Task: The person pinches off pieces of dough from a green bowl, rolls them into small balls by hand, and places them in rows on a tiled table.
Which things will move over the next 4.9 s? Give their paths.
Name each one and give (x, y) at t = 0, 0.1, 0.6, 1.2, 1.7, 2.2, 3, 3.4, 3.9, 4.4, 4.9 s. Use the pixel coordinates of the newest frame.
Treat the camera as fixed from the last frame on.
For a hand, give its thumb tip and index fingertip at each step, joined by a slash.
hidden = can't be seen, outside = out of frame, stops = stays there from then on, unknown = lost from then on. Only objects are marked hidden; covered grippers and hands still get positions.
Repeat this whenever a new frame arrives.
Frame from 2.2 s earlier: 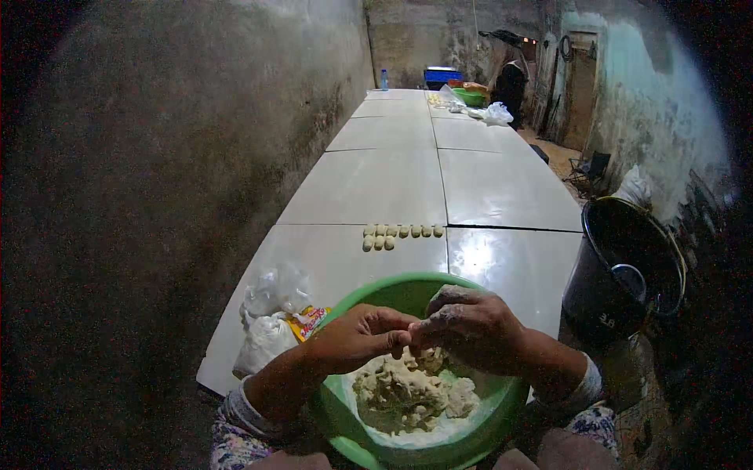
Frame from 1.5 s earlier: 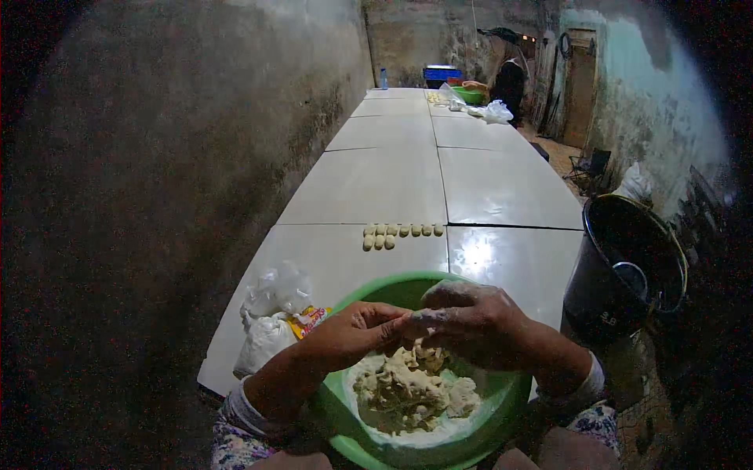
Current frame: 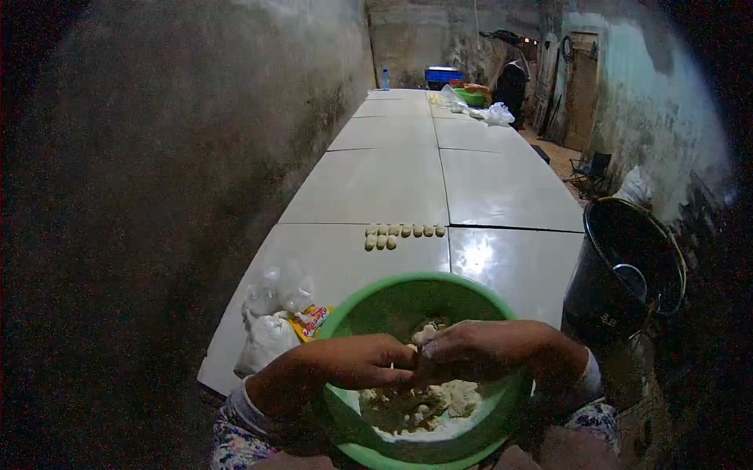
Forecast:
small oval dough ball: (413, 349) (416, 350) (416, 323) (412, 321) (416, 319) (417, 317) (415, 318) (410, 315) (406, 314) (414, 318) (416, 318)
left hand: (415, 373)/(417, 373) (417, 360)/(418, 360) (420, 335)/(430, 321) (424, 340)/(415, 327) (411, 315)/(422, 329) (417, 321)/(422, 339) (410, 320)/(418, 334) (414, 324)/(417, 333) (414, 320)/(419, 332) (417, 321)/(418, 332) (419, 328)/(416, 334)
right hand: (443, 378)/(434, 376) (462, 391)/(450, 391) (464, 344)/(446, 332) (424, 333)/(420, 317) (427, 326)/(422, 303) (423, 330)/(417, 314) (430, 337)/(417, 320) (428, 332)/(415, 307) (427, 334)/(409, 309) (423, 321)/(417, 315) (426, 307)/(422, 310)

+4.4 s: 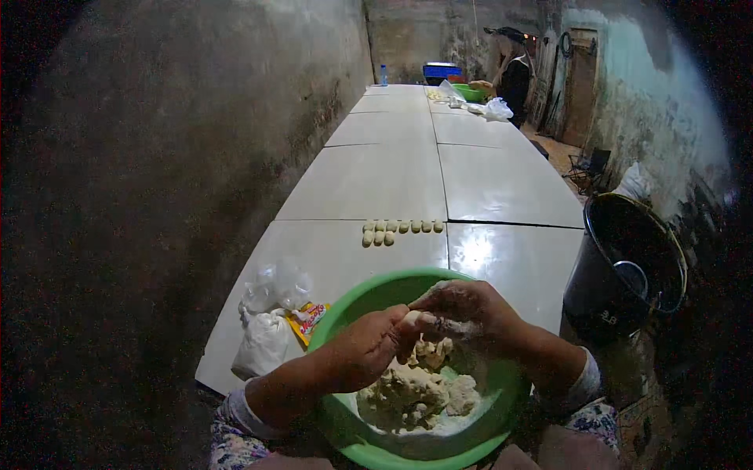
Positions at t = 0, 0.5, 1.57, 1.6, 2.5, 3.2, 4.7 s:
small oval dough ball: (412, 316) (414, 316) (416, 323) (418, 322) (419, 306) (404, 297) (412, 317)
left hand: (415, 319)/(416, 330) (417, 326)/(414, 331) (423, 336)/(419, 343) (424, 335)/(421, 343) (416, 327)/(411, 330) (402, 306)/(405, 299) (416, 324)/(417, 327)
right hand: (421, 319)/(416, 312) (425, 304)/(421, 308) (419, 321)/(421, 332) (422, 317)/(420, 331) (421, 315)/(419, 317) (422, 323)/(423, 307) (426, 331)/(416, 309)

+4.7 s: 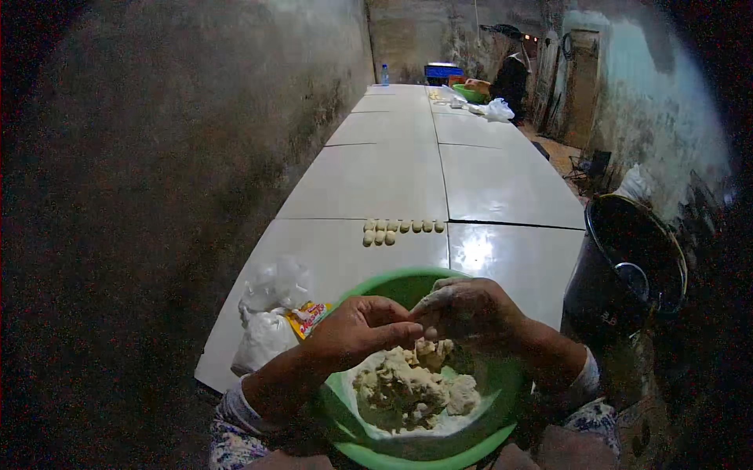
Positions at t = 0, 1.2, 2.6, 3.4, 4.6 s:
small oval dough ball: (413, 316) (419, 319) (411, 323) (407, 348) (413, 307)
left hand: (417, 323)/(418, 326) (418, 328)/(414, 345) (409, 315)/(427, 332) (408, 332)/(424, 314) (407, 306)/(414, 327)
right hand: (427, 331)/(417, 309) (427, 305)/(430, 314) (430, 330)/(413, 316) (428, 383)/(395, 370) (428, 323)/(419, 296)

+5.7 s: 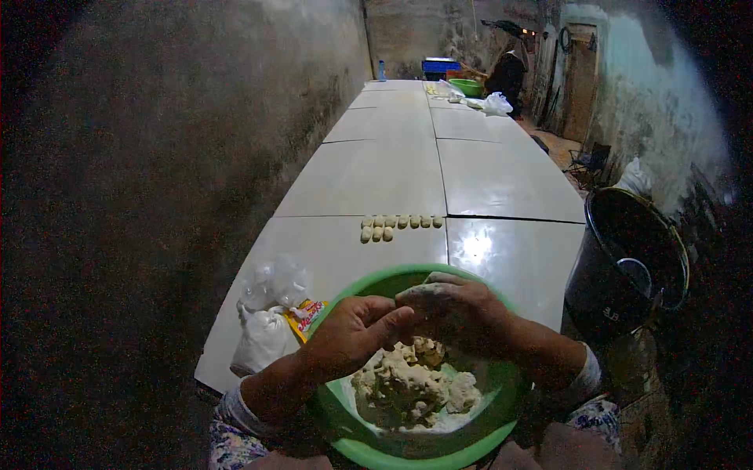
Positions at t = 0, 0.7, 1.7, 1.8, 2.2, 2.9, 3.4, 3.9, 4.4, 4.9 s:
small oval dough ball: (404, 305) (386, 311) (374, 316) (402, 309) (395, 310) (420, 244) (377, 240) (384, 236) stops
green plastic bowl: (419, 369) (419, 369) (419, 369) (419, 369) (419, 369) (400, 369) (372, 362) (382, 360) (386, 363) (390, 364)
left hand: (402, 314)/(406, 325) (401, 318)/(402, 310) (390, 315)/(396, 340) (395, 312)/(399, 341) (391, 312)/(399, 338) (335, 325)/(332, 288) (304, 343)/(326, 312) stops
right hand: (419, 313)/(398, 295) (410, 315)/(400, 299) (405, 311)/(395, 304) (412, 316)/(398, 297) (410, 307)/(398, 296) (435, 227)/(432, 225) (397, 227)/(395, 223) (396, 237)/(393, 229) (400, 238)/(393, 228) (405, 226)/(395, 215)

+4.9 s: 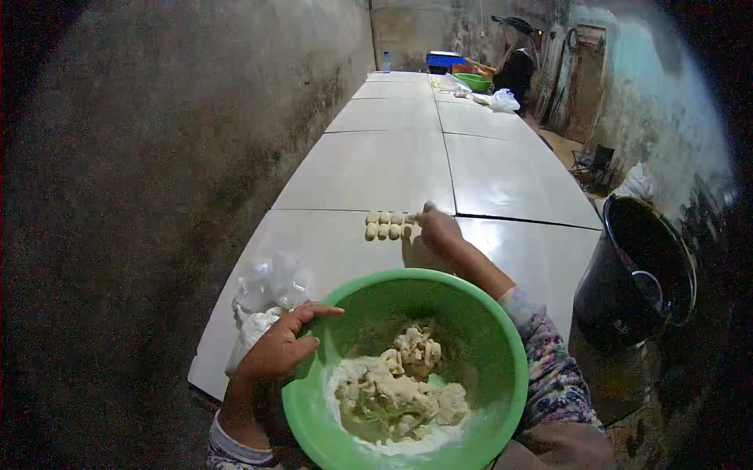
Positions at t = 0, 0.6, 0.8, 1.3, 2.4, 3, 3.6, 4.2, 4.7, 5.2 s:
small lump of dough: hidden hidden hidden (423, 357) (433, 340) (427, 327) (411, 305) (417, 321) (375, 299) (413, 304)
green plastic bowl: (405, 372) (415, 402) (423, 410) (433, 400) (430, 392) stops
left hand: (313, 344)/(337, 315) (339, 335)/(365, 304) (355, 337)/(381, 308) (418, 329)/(443, 309) (435, 356)/(429, 341) (424, 322)/(420, 331) (394, 282)/(423, 302) (409, 301)/(402, 320) (366, 260)/(378, 307) (414, 300)/(429, 288)
right hand: (422, 222)/(412, 210) (415, 384)/(379, 357) (422, 406)/(376, 378) (421, 388)/(405, 374) (445, 352)/(443, 333) (448, 356)/(451, 344) (435, 345)/(446, 315) (444, 355)/(432, 328) (448, 389)/(427, 378) (444, 339)/(437, 320)

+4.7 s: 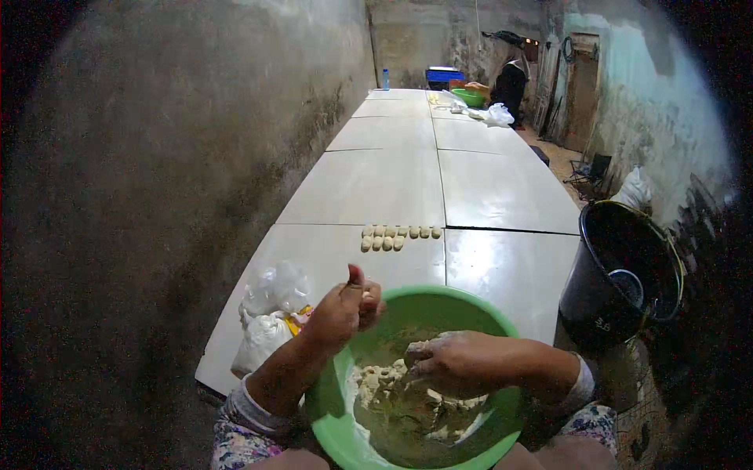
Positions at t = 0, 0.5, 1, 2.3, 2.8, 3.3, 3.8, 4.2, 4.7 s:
small lump of dough: (368, 298) (402, 303) (402, 308) (411, 328) (403, 358) (412, 328) (425, 339) (428, 314) (413, 321)
left hand: (360, 263)/(372, 306) (403, 299)/(418, 290) (404, 308)/(407, 325) (414, 339)/(411, 342) (397, 377)/(404, 368) (408, 337)/(407, 318) (411, 344)/(427, 329) (412, 321)/(413, 306) (403, 328)/(407, 316)
right hand: (437, 383)/(418, 373) (431, 335)/(424, 318) (429, 331)/(424, 299) (436, 334)/(416, 320) (426, 359)/(417, 354) (421, 360)/(421, 347) (428, 362)/(425, 350) (429, 330)/(425, 315) (429, 337)/(430, 318)

